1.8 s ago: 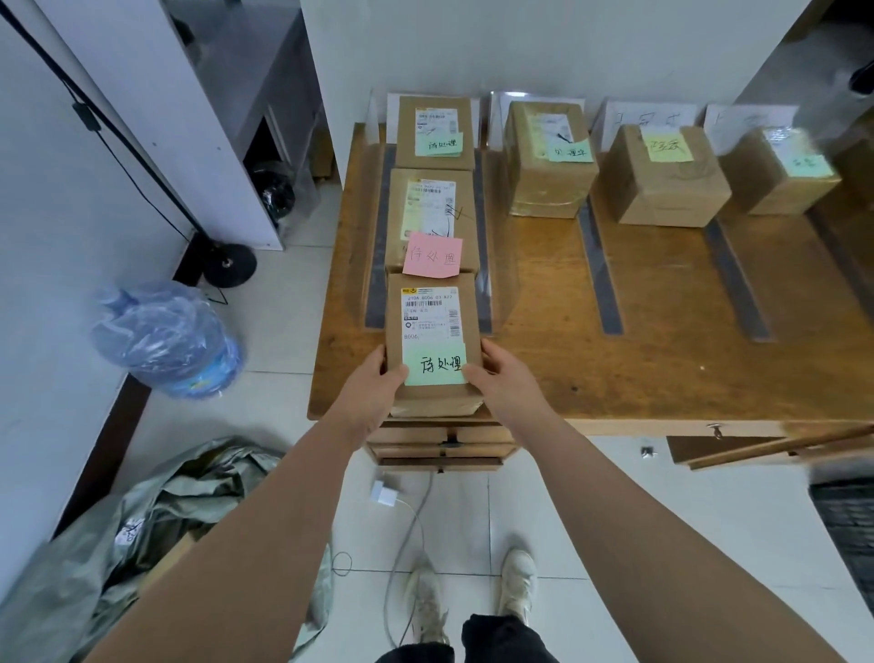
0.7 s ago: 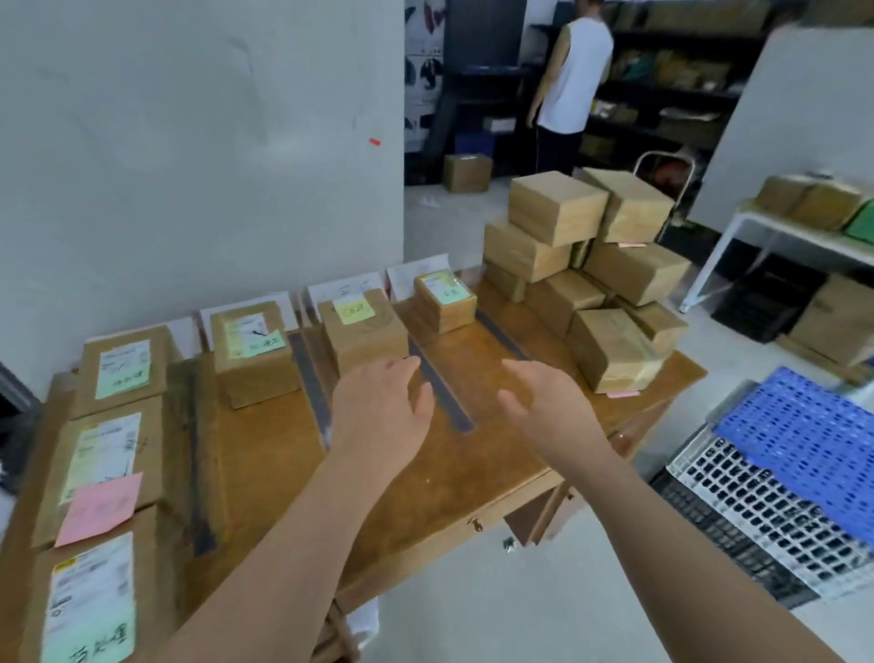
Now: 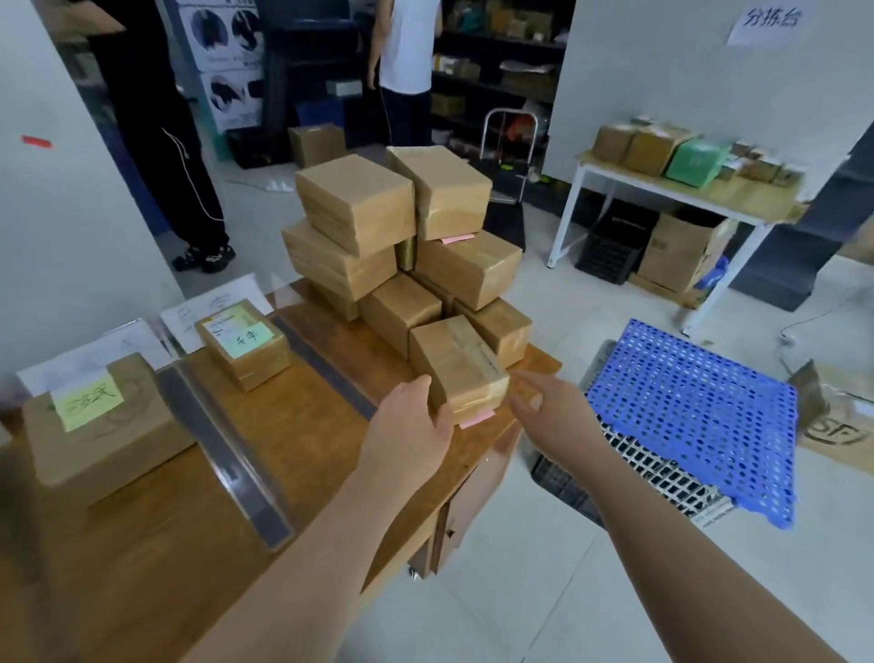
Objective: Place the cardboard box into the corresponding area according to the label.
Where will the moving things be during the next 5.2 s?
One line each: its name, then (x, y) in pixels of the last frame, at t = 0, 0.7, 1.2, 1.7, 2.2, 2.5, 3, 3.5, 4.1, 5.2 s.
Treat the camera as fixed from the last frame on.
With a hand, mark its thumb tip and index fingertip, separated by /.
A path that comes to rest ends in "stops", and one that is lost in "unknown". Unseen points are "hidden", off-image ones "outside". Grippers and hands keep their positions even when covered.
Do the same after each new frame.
small cardboard box with pink note: (459, 368) (460, 362) (463, 385) (480, 391) (470, 397) (471, 398) (462, 339) (320, 343) outside outside
left hand: (450, 395)/(429, 362) (482, 382)/(447, 366) (504, 365)/(438, 409) (484, 388)/(493, 399) (469, 418)/(448, 410) (493, 385)/(463, 401) (467, 344)/(453, 345) (310, 362)/(314, 366) outside outside
right hand: (511, 396)/(510, 369) (511, 368)/(501, 378) (526, 378)/(510, 375) (542, 356)/(530, 359) (519, 384)/(509, 366) (517, 394)/(512, 388) (509, 319)/(505, 307) (369, 319)/(371, 293) outside outside

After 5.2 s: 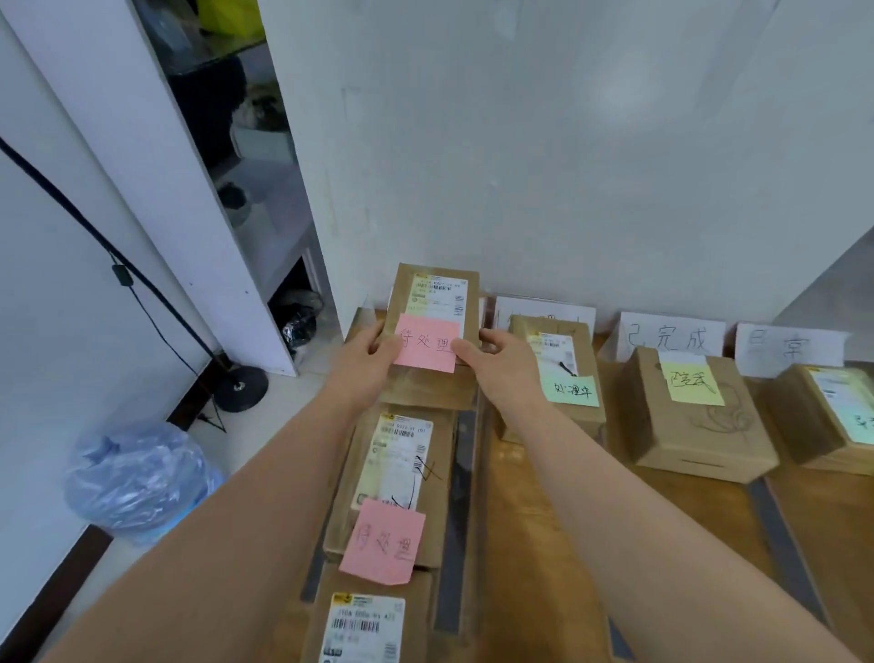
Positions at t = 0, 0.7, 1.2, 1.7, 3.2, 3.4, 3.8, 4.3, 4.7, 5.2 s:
left hand: (399, 333)/(396, 319) (390, 334)/(388, 324) (501, 346)/(498, 325) outside outside outside outside outside unknown
right hand: (455, 338)/(471, 326) (442, 339)/(467, 328) (580, 370)/(592, 342) outside outside outside outside outside outside outside

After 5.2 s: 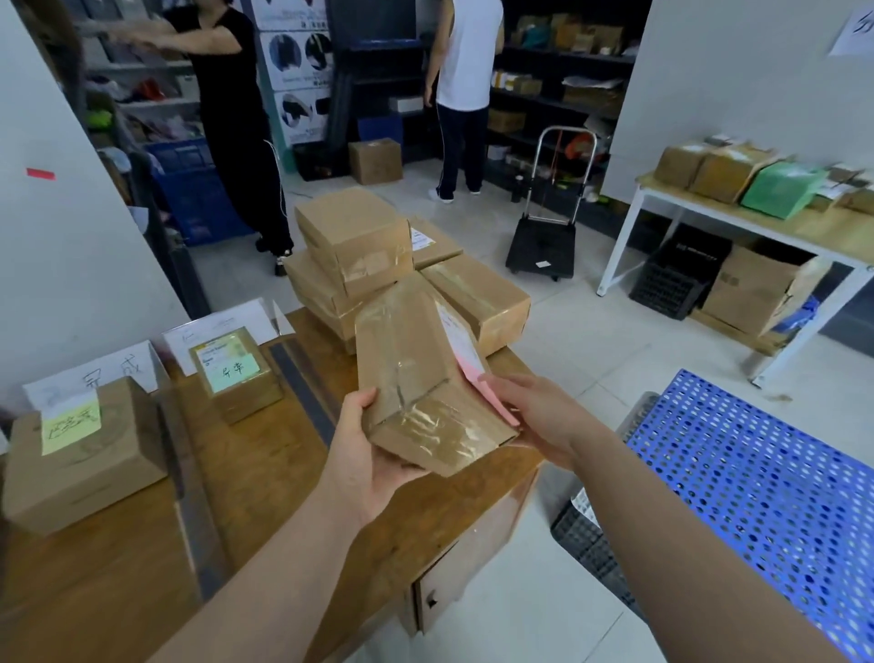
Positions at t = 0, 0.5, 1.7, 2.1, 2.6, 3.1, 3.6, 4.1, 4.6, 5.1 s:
large cardboard box with pink note: (427, 376) (454, 396) (15, 554) outside outside outside outside outside stops
left hand: (383, 388)/(409, 382) (442, 394)/(412, 384) outside outside outside outside outside outside outside (263, 541)/(268, 458)
right hand: (476, 379)/(469, 384) (493, 416)/(501, 386) outside/(24, 499) outside outside outside outside outside outside (384, 554)/(414, 482)

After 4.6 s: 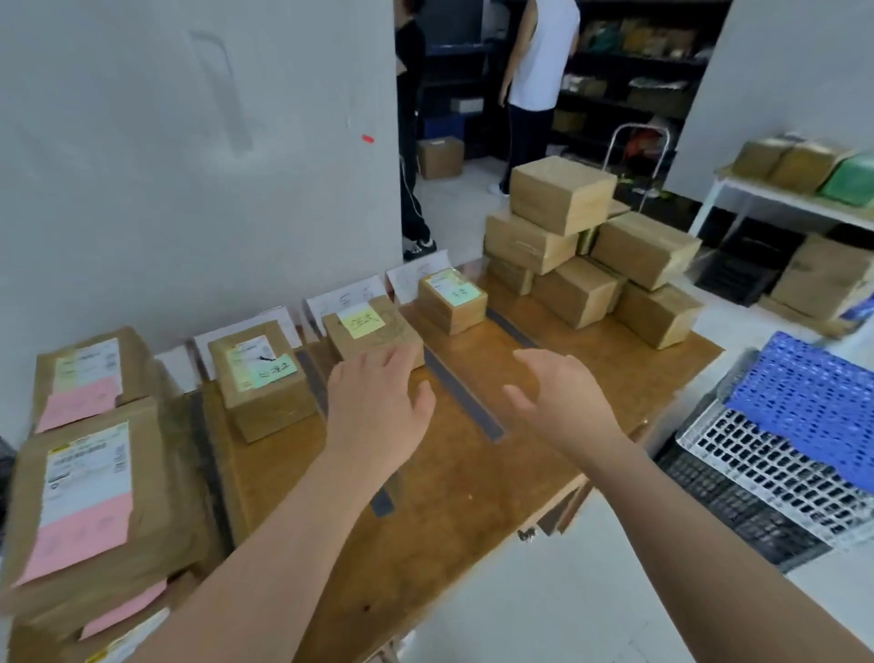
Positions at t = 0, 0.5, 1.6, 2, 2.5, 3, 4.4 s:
cardboard box with green 已完成 note: (561, 194) (561, 194) (547, 208) (551, 203) (589, 239) (610, 261) (569, 297)
left hand: (427, 374)/(416, 341) (676, 317)/(654, 284) (572, 175)/(553, 189) (574, 178)/(558, 185) (653, 201)/(575, 224) (620, 239)/(637, 239) (612, 284)/(598, 288)
right hand: (504, 383)/(514, 345) (740, 329)/(738, 302) (623, 172)/(617, 186) (627, 165)/(616, 165) (659, 215)/(641, 213) (692, 243)/(668, 252) (652, 265)/(633, 266)

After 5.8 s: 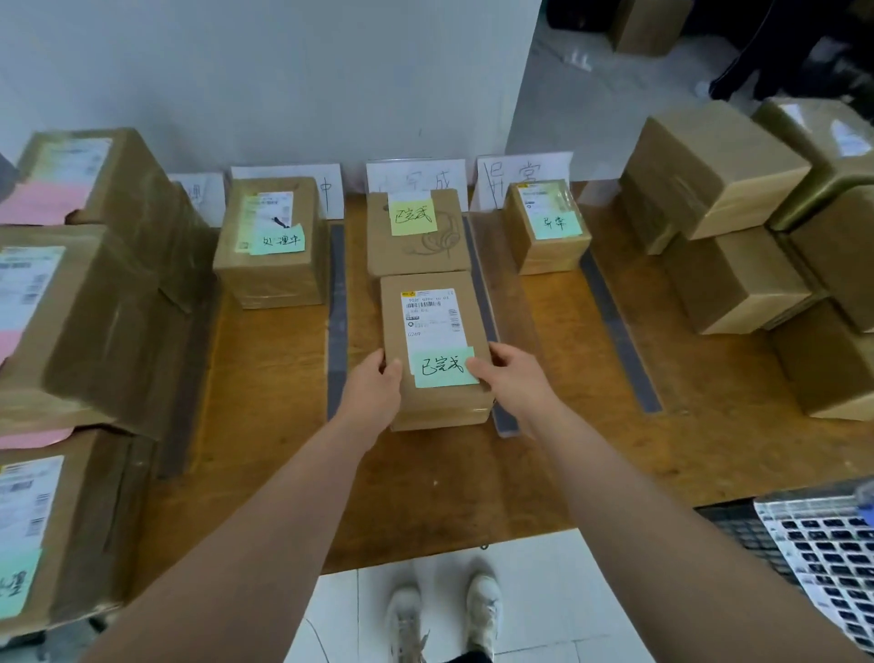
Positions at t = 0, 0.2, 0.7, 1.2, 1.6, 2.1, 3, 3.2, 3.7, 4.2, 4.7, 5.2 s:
cardboard box with green 处理中 note: (840, 253) (840, 253) (840, 253) (840, 253) (840, 253) (840, 253) (819, 278) (818, 280) (836, 282) (851, 280) (831, 282) (721, 246)
left hand: (393, 355)/(399, 350) (394, 357)/(399, 347) (413, 345)/(406, 327) (604, 351)/(586, 308) outside outside outside/(865, 252) outside/(839, 263) outside outside outside (841, 258)/(771, 248)
right hand: (469, 360)/(472, 345) (467, 359)/(472, 343) (488, 341)/(507, 312) (699, 383)/(713, 347) outside outside outside outside outside outside outside outside

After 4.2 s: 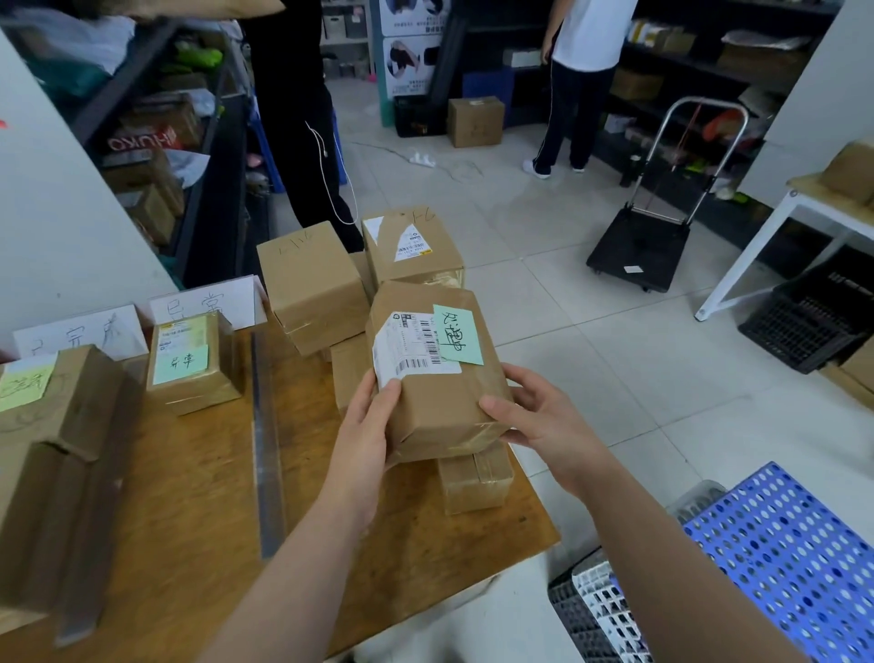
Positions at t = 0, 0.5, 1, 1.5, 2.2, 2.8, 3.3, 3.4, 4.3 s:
cardboard box with green 处理中 note: (437, 369) (422, 374) (296, 365) (99, 416) outside outside outside outside outside
left hand: (393, 378)/(388, 353) (387, 380)/(373, 364) (234, 400)/(225, 389) outside outside outside outside outside outside
right hand: (481, 398)/(487, 362) (464, 392)/(470, 350) (313, 370)/(329, 375) (17, 413)/(82, 408) outside outside outside outside outside

